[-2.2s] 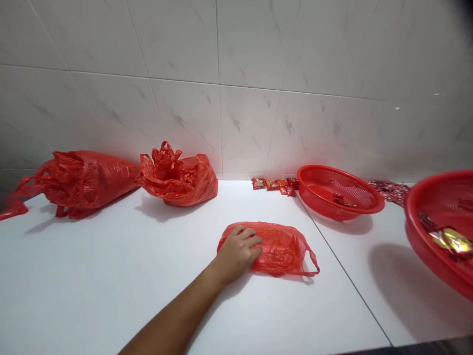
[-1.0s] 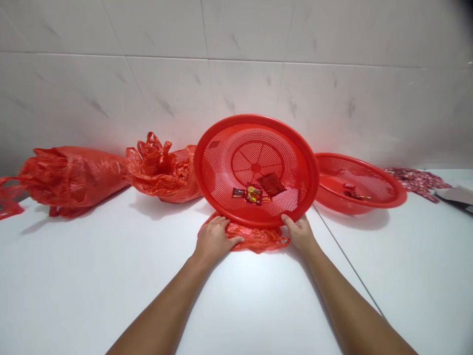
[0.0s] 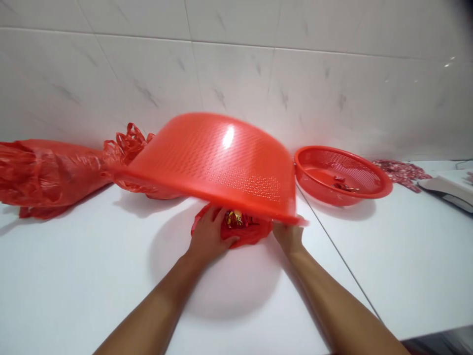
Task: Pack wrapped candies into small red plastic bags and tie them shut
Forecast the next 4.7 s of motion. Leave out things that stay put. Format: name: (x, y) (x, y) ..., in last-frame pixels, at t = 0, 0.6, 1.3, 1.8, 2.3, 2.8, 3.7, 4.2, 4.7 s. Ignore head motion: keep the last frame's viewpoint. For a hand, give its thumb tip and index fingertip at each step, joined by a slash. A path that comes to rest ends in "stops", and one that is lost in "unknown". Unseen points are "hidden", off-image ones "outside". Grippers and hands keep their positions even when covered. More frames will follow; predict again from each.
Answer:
red plastic colander: (214, 166) (435, 190) (431, 239) stops
small red plastic bag: (238, 227) (238, 222) (240, 222) (244, 222) (247, 221) (255, 216) (253, 224) (251, 219) (254, 217)
left hand: (236, 236)/(230, 207) (235, 236)/(228, 207) (230, 222)/(229, 208) (213, 219)/(210, 209) (210, 210)/(206, 207) (200, 207)/(202, 203) (221, 221)/(223, 223) (214, 216)/(218, 219) (257, 168)/(251, 171)
right hand: (274, 211)/(272, 205) (383, 205)/(371, 202) (347, 201)/(352, 203) (278, 209)/(281, 218) (288, 187)/(292, 198) (291, 152)/(289, 152) (252, 195)/(245, 152) (264, 188)/(260, 144) (242, 208)/(237, 170)

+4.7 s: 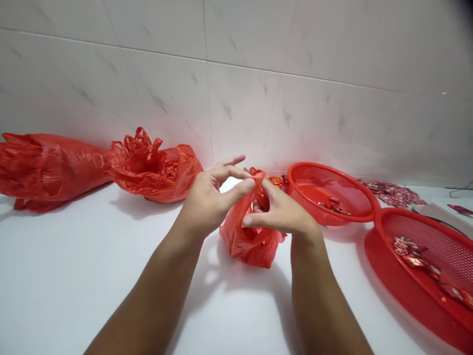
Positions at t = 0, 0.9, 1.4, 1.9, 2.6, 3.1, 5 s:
small red plastic bag: (251, 232) (245, 242) (228, 249) (242, 230) (238, 235) (247, 248) hidden
left hand: (258, 185)/(252, 187) (247, 230)/(248, 184) (241, 193)/(252, 192) (215, 210)/(211, 218) (244, 190)/(239, 203) (273, 241)/(269, 203) (201, 171)/(196, 171)
right hand: (240, 221)/(239, 183) (248, 188)/(251, 208) (246, 201)/(242, 204) (264, 205)/(267, 215) (244, 202)/(241, 217) (257, 182)/(269, 206) (358, 219)/(338, 202)

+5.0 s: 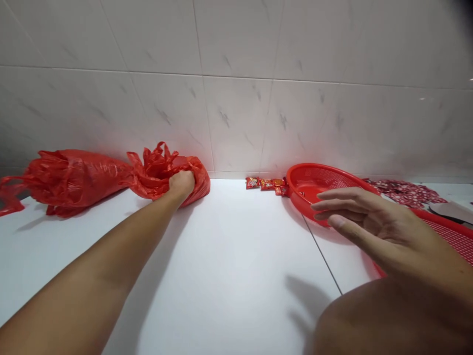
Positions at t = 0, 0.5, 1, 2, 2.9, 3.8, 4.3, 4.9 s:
large red bag of bundles: (169, 177) (172, 178) (167, 178) (158, 177) stops
small red plastic bag: hidden hidden hidden (248, 231) (236, 229) (213, 203) (203, 190) (233, 236)
small red plastic bag: hidden hidden hidden (255, 224) (245, 222) (237, 221) (255, 194) (255, 194)
left hand: (202, 176)/(198, 176) (167, 166)/(164, 165) unknown
right hand: (330, 218)/(318, 202) (319, 228)/(307, 211) (321, 232)/(309, 213) (308, 243)/(295, 216) (257, 229)/(252, 206) (224, 268)/(224, 264) (235, 236)/(235, 215) (258, 237)/(260, 212)

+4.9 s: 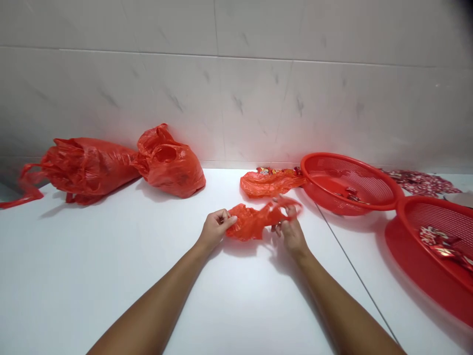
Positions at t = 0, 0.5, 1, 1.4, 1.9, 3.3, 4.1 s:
small red plastic bag: (253, 221) (244, 214) (248, 205) (252, 207) (250, 213) (246, 230) (260, 236)
left hand: (236, 222)/(222, 228) (226, 217)/(226, 209) (239, 241)/(248, 235) (233, 229)/(233, 220) (241, 224)/(236, 221) (244, 249)/(244, 244) (240, 244)/(242, 230)
right hand: (281, 221)/(278, 198) (270, 221)/(268, 222) (288, 208)/(284, 202) (289, 216)/(282, 200) (278, 223)/(272, 203) (247, 249)/(241, 241) (272, 232)/(279, 232)

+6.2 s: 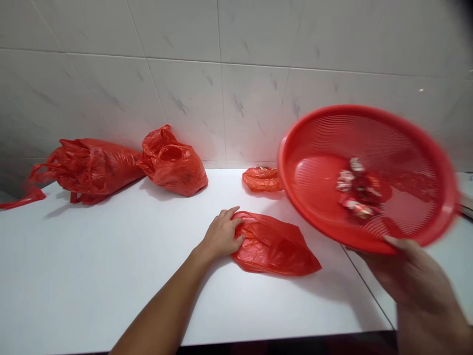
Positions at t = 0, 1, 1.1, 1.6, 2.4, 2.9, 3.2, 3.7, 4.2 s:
red plastic colander: (367, 179) (263, 168) (262, 168) (259, 172) (312, 130) (426, 207) (433, 235) (421, 236) (431, 238)
small red plastic bag: (272, 245) (258, 242) (258, 242) (256, 235) (257, 233) stops
bunch of wrapped candies: (358, 190) (258, 199) (256, 202) (252, 209) (251, 232) stops
left hand: (241, 236)/(245, 223) (228, 221)/(233, 214) (229, 221)/(233, 214) (232, 219)/(231, 205) (229, 220)/(228, 203) stops
right hand: (377, 228)/(356, 226) (285, 216)/(282, 214) (286, 216)/(283, 215) (290, 217)/(288, 223) (304, 211)/(300, 209) (427, 223)/(407, 213) (433, 235)/(405, 229) (373, 211)/(383, 217) (310, 208)/(312, 213)

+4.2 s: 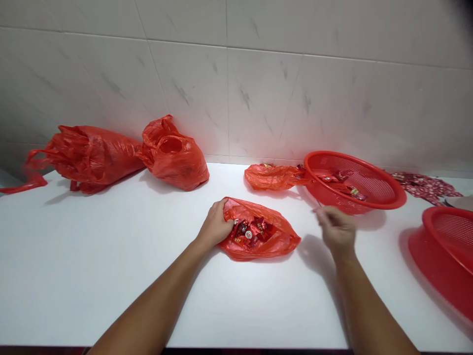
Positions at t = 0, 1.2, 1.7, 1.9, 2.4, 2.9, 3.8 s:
small red plastic bag: (257, 231) (263, 224) (262, 219) (263, 204) (254, 199) (274, 207) (284, 201)
bunch of wrapped candies: (251, 232) (255, 223) (266, 215) hidden hidden hidden hidden
left hand: (230, 220)/(228, 199) (233, 227)/(221, 226) (220, 194)/(210, 186) (224, 168)/(208, 153) (252, 154)/(250, 142) (267, 164)/(269, 152) (276, 198)/(286, 158)
right hand: (316, 212)/(318, 216) (327, 213)/(324, 215) (329, 207)/(324, 209) (341, 173)/(330, 178) (263, 180)/(267, 153) (255, 170)/(254, 193) (275, 182)/(271, 189)

